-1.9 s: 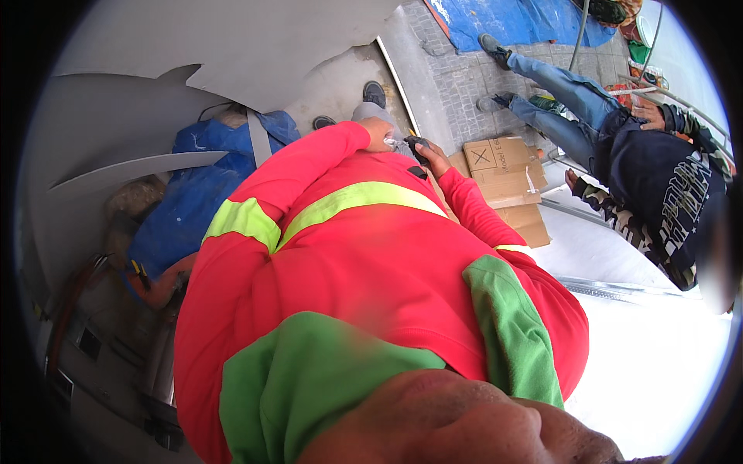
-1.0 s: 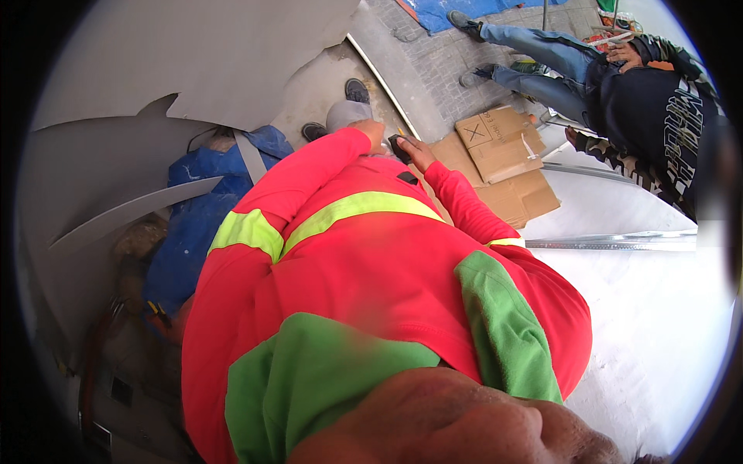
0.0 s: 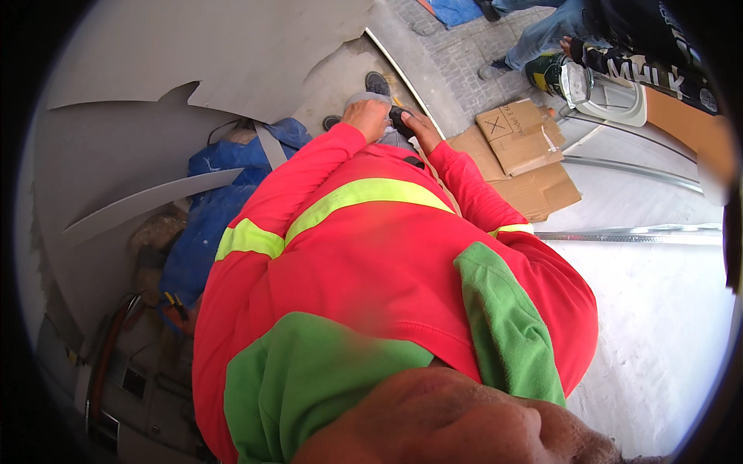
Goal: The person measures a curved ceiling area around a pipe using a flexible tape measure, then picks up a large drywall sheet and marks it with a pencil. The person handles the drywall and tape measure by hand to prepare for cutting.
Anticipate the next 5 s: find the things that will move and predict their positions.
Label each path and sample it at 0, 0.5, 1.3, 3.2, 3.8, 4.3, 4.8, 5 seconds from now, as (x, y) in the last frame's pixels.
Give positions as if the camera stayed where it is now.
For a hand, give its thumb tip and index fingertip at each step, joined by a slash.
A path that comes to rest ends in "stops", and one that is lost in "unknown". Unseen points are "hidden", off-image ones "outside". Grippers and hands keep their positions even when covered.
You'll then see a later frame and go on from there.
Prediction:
black tape measure with green blade: (401, 121) (401, 128) (423, 111) hidden hidden hidden hidden hidden
large white drywall sheet with jagged edges: (221, 52) (221, 52) (221, 52) outside outside (288, 15) (257, 31) (254, 20)
yellow pencil: (398, 102) (399, 110) (426, 10) hidden hidden (186, 105) outside outside
left hand: (389, 123)/(385, 114) (389, 127)/(383, 119) outside (233, 108)/(217, 114) (281, 83)/(267, 84) (237, 99)/(226, 98) (219, 98)/(217, 102) (202, 82)/(201, 87)
right hand: (403, 113)/(391, 111) (398, 121)/(393, 123) (428, 32)/(416, 20) unknown

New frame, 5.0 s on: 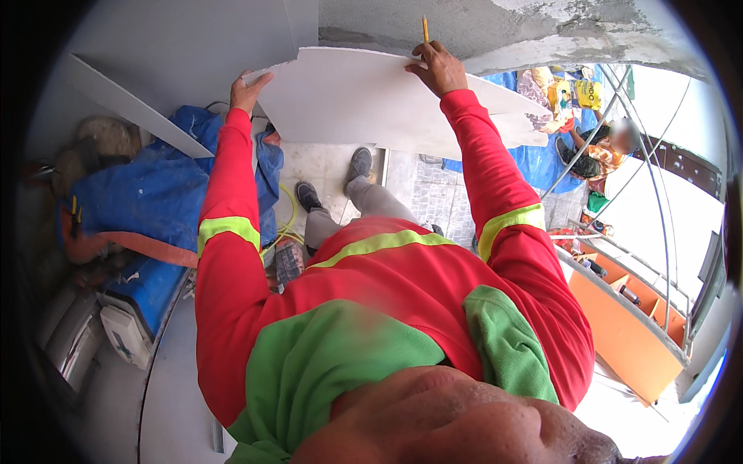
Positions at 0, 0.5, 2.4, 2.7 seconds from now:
large white drywall sheet with jagged edges: (377, 102) (402, 80) (309, 134) (309, 134)
yellow pencil: (425, 30) (452, 164) hidden hidden
long metal framing channel: (218, 437) (218, 437) (218, 437) (211, 372)
left hand: (270, 72)/(263, 73) (266, 24)/(262, 33) (249, 339)/(256, 331) (225, 419)/(229, 414)
right hand: (409, 66)/(418, 54) (458, 182)/(451, 176) (303, 163)/(295, 152) (412, 175)/(414, 167)

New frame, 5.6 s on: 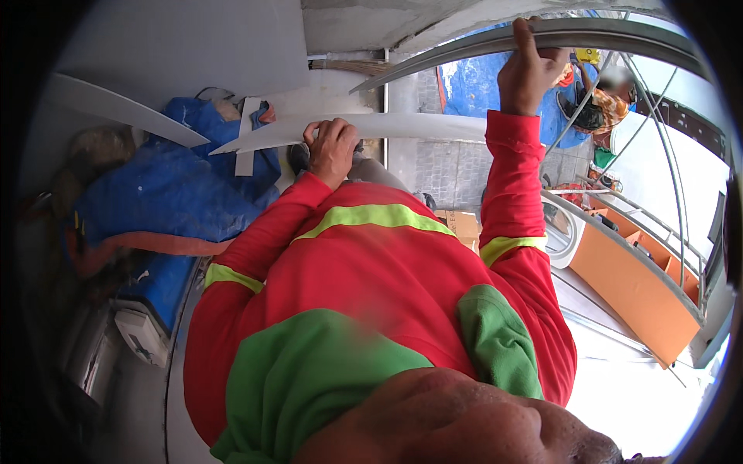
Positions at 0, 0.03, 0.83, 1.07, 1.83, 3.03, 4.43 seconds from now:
large white drywall sheet with jagged edges: (389, 128) (388, 127) (382, 68) (378, 59) (367, 62) (382, 69) (358, 80)
long metal framing channel: (505, 38) (486, 32) outside outside outside (365, 14) hidden
left hand: (357, 142)/(356, 134) (355, 139)/(354, 132) (359, 39)/(349, 37) (339, 27)/(327, 28) (344, 15)/(332, 18) outside (324, 7)/(310, 2)
right hand: (519, 23)/(539, 22) (494, 20)/(515, 16) (388, 4)/(409, 5) outside outside (404, 32)/(418, 27) (393, 21)/(406, 18)

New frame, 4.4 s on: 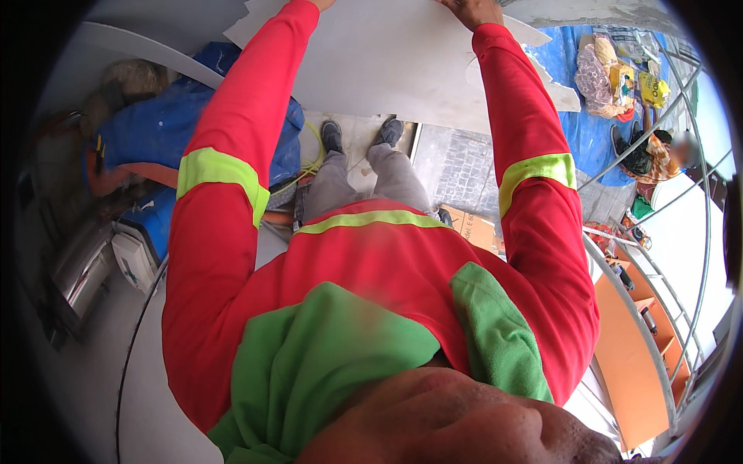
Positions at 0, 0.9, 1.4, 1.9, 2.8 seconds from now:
black tape measure with green blade: hidden hidden hidden (335, 164) (463, 95)
large white drywall sheet with jagged edges: (389, 58) (367, 67) stops
left hand: outside (307, 191)/(305, 192) (209, 392)/(176, 445) (322, 155)/(327, 147) (285, 153)/(283, 148)
right hand: (437, 1)/(455, 1) (428, 112)/(439, 99) (405, 206)/(408, 206) (324, 177)/(330, 143) (461, 103)/(456, 89)

